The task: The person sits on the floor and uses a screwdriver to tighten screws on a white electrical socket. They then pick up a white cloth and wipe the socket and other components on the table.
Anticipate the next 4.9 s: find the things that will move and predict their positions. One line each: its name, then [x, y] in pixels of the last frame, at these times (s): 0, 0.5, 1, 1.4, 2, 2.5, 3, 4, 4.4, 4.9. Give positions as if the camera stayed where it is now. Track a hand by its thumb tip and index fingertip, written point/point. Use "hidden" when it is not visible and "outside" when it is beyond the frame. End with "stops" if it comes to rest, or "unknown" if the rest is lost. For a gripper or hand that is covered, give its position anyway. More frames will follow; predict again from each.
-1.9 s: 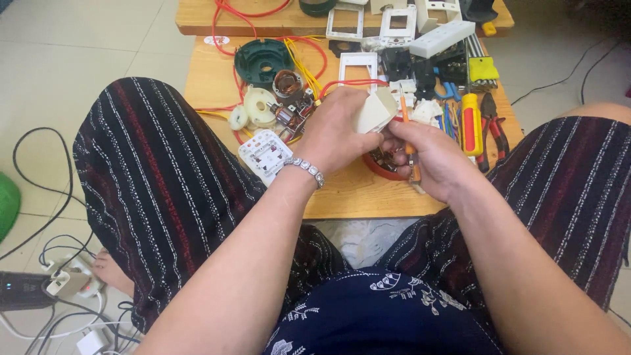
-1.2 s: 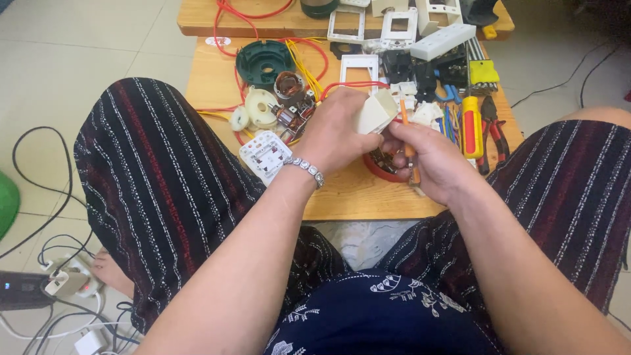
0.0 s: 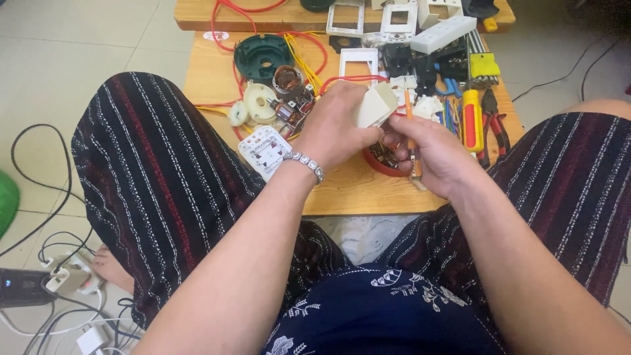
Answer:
cream plastic socket box: [376, 105] [375, 104] [375, 103] [356, 86] [313, 99] [315, 100] [328, 104] [304, 82] [310, 90] [326, 108]
white socket faceplate: hidden hidden hidden [371, 87] [334, 93] [335, 94] [349, 97] [448, 61] [410, 85] [381, 103]
orange screwdriver: [409, 122] [407, 122] [411, 120] [437, 104] [415, 123] [415, 126] [406, 115] [439, 124] [435, 116] [426, 84]
left hand: [378, 132]/[370, 96] [377, 132]/[371, 96] [376, 131]/[369, 96] [368, 103]/[350, 82] [325, 75]/[314, 72] [326, 75]/[317, 72] [334, 77]/[335, 72] [251, 73]/[289, 61] [297, 76]/[295, 79] [324, 90]/[301, 90]
right hand: [392, 117]/[387, 125] [391, 119]/[387, 125] [389, 123]/[386, 127] [407, 123]/[415, 118] [407, 135]/[412, 144] [404, 141]/[416, 152] [373, 123]/[398, 84] [485, 71]/[426, 63] [431, 77]/[408, 103] [401, 86]/[417, 82]

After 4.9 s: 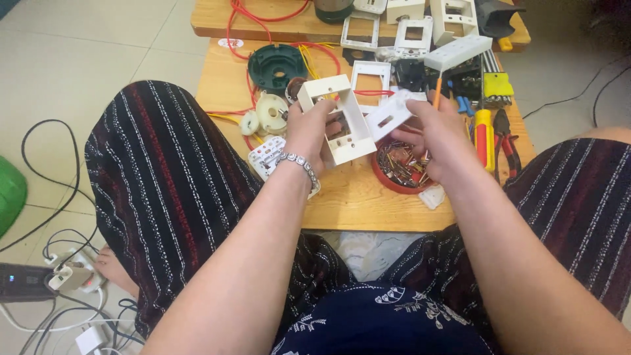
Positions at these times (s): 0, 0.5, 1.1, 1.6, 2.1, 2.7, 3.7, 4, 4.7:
cream plastic socket box: [336, 118] [336, 116] [338, 117] [339, 122] [341, 133] [345, 146] [341, 129] [351, 99] [378, 103]
white socket faceplate: [390, 115] [396, 108] [394, 96] [398, 100] [401, 101] [412, 101] [406, 99] stops
orange screwdriver: [437, 99] [431, 92] [436, 101] [430, 105] [434, 104] [432, 100] [447, 112] [446, 105] [421, 102]
left hand: [335, 101]/[312, 99] [333, 101]/[313, 99] [337, 103]/[316, 101] [340, 105]/[319, 102] [351, 107]/[323, 100] [346, 123]/[322, 103] [323, 116]/[315, 103] [339, 96]/[315, 93] [370, 110]/[329, 82]
right hand: [412, 100]/[428, 96] [409, 102]/[412, 101] [407, 112]/[412, 100] [402, 119]/[401, 109] [408, 117]/[407, 109] [413, 116]/[412, 107] [445, 134]/[442, 125] [437, 122]/[435, 118] [413, 119]/[406, 126]

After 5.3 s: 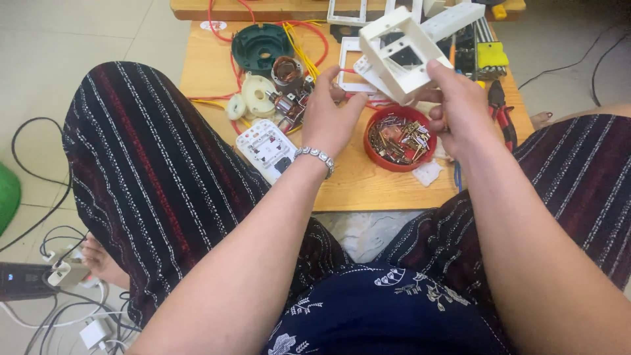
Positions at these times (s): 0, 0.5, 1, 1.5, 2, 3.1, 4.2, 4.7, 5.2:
cream plastic socket box: [404, 54] [384, 76] [388, 60] [357, 62] [343, 55] [340, 48] stops
orange screwdriver: [453, 54] [437, 64] [435, 77] [401, 84] [436, 73] [400, 70] [422, 107] [394, 110] [399, 114]
left hand: [362, 98]/[337, 69] [365, 96]/[340, 70] [369, 100]/[345, 74] [373, 97]/[351, 61] [363, 86]/[338, 52] [381, 91]/[359, 54] [372, 138]/[364, 120] [352, 119]/[353, 104] [355, 113]/[355, 98]
right hand: [436, 67]/[425, 77] [417, 73]/[428, 76] [433, 54]/[434, 73] [389, 75]/[399, 76] [426, 98]/[422, 93] [401, 89]/[396, 71] [421, 103]/[428, 97] [396, 113]/[401, 99] [431, 102]/[428, 97]

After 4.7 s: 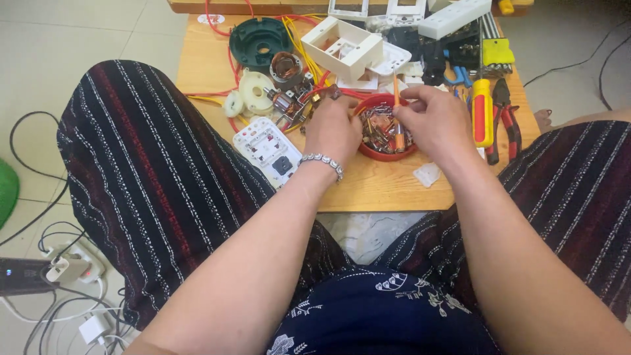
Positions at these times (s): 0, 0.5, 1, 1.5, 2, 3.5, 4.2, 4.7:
crumpled white cloth: [379, 23] [379, 23] [379, 23] [379, 23] [448, 39] [402, 112] [380, 114] [373, 120]
left hand: [354, 119]/[354, 104] [357, 113]/[356, 98] [362, 124]/[359, 101] [358, 111]/[359, 94] [383, 107]/[395, 80] [393, 122]/[388, 89] [378, 115]/[367, 104] [376, 118]/[362, 110]
right hand: [398, 114]/[403, 99] [433, 103]/[430, 97] [430, 107]/[430, 101] [432, 100]/[428, 94] [470, 59]/[464, 43] [408, 122]/[402, 110] [392, 119]/[389, 107] [375, 118]/[373, 116]

